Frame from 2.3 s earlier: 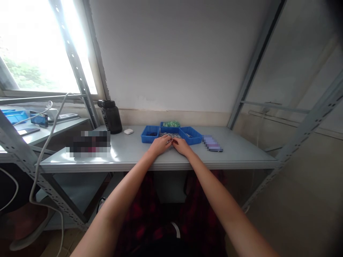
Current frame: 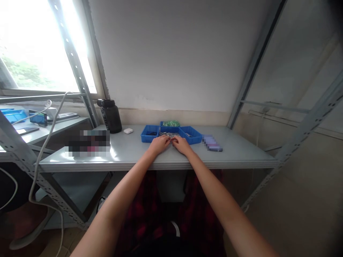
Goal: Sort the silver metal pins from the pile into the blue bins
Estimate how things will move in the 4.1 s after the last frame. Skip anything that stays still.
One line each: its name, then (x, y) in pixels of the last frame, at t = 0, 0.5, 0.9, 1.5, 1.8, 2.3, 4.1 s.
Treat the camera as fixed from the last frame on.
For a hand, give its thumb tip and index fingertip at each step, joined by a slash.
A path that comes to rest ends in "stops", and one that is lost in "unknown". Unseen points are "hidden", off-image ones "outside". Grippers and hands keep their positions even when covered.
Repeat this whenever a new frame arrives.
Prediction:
left hand: (170, 141)/(171, 141) (169, 138)/(168, 138) (170, 141)/(171, 141) (170, 139)/(170, 138) (170, 139)/(170, 139) (143, 135)/(142, 133) (145, 136)/(147, 133)
right hand: (172, 141)/(170, 141) (173, 139)/(170, 140) (172, 139)/(171, 140) (175, 137)/(174, 139) (173, 139)/(172, 141) (170, 141)/(171, 145) (175, 133)/(177, 138)

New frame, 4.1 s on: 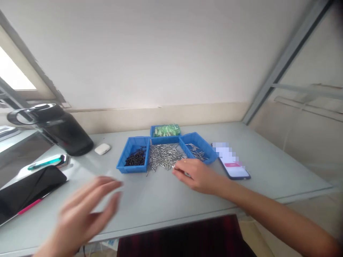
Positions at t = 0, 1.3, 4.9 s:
silver metal pin: (183, 172) (166, 175) (173, 159)
left hand: (113, 195)/(118, 186) (163, 177)/(158, 184) (169, 165)/(171, 155)
right hand: (174, 172)/(179, 178) (169, 178)/(172, 180) (176, 159)/(173, 161)

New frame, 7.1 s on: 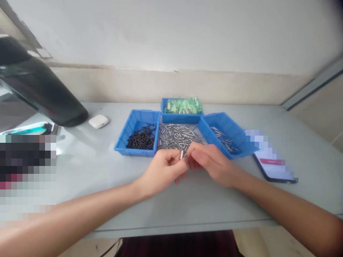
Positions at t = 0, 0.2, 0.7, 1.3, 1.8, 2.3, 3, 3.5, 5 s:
silver metal pin: (182, 153) (183, 153) (185, 153) (234, 122) hidden hidden hidden hidden hidden
left hand: (190, 162)/(180, 172) (188, 166)/(182, 170) (193, 154)/(178, 157) (201, 201)/(194, 206) (195, 182)/(188, 187) (193, 183)/(187, 188) (192, 156)/(189, 168) (188, 152)/(186, 168) (190, 152)/(194, 160)
right hand: (189, 155)/(193, 166) (181, 152)/(186, 157) (195, 150)/(189, 151) (227, 117)/(223, 117) (191, 162)/(188, 160) (196, 158)/(187, 158) (198, 152)/(194, 154) (194, 158)/(189, 157) (191, 160)/(180, 142)

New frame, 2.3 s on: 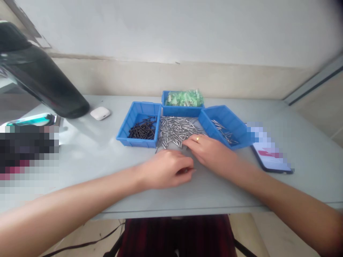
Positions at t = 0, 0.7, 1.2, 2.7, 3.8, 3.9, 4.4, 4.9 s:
left hand: (191, 171)/(185, 176) (190, 144)/(187, 156) (186, 141)/(184, 156) (188, 140)/(192, 149) (191, 145)/(184, 163) (189, 141)/(182, 160) (190, 140)/(185, 151) (193, 147)/(188, 153)
right hand: (195, 148)/(186, 148) (196, 140)/(192, 142) (193, 146)/(187, 146) (190, 149)/(178, 131) (195, 145)/(187, 144) (196, 144)/(190, 144) (194, 149)/(191, 149) (195, 147)/(190, 142)

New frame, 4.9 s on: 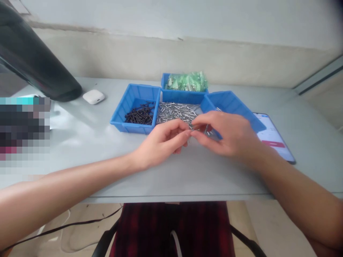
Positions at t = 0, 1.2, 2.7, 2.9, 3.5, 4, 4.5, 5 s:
left hand: (194, 133)/(188, 140) (193, 131)/(188, 134) (194, 140)/(187, 148) (192, 139)/(188, 146) (191, 132)/(187, 139) (196, 135)/(191, 133) (194, 132)/(187, 134) (195, 132)/(189, 134)
right hand: (196, 134)/(190, 128) (196, 135)/(192, 133) (201, 133)/(187, 130) (200, 131)/(189, 128) (198, 133)/(195, 135) (197, 135)/(201, 140) (198, 134)/(194, 134) (200, 131)/(193, 131)

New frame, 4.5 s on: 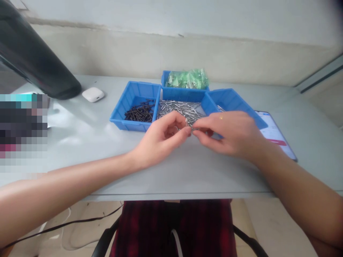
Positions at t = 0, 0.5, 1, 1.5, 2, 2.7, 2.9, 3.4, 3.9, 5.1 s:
silver metal pin: (192, 129) (188, 127) (191, 133) (192, 126) (192, 120) (189, 121) (191, 117) (194, 126) hidden hidden
left hand: (194, 130)/(187, 131) (196, 129)/(189, 132) (195, 128)/(188, 130) (199, 135)/(186, 140) (190, 123)/(188, 129) (185, 115)/(186, 130) (182, 113)/(185, 127) (188, 121)/(190, 128) (197, 148)/(194, 156) (200, 150)/(190, 160)
right hand: (198, 132)/(194, 131) (200, 128)/(194, 128) (196, 135)/(196, 137) (203, 132)/(182, 128) (203, 121)/(196, 121) (201, 123)/(195, 125) (201, 123)/(196, 118) (203, 121)/(204, 123) (211, 103)/(214, 103) (200, 132)/(191, 131)

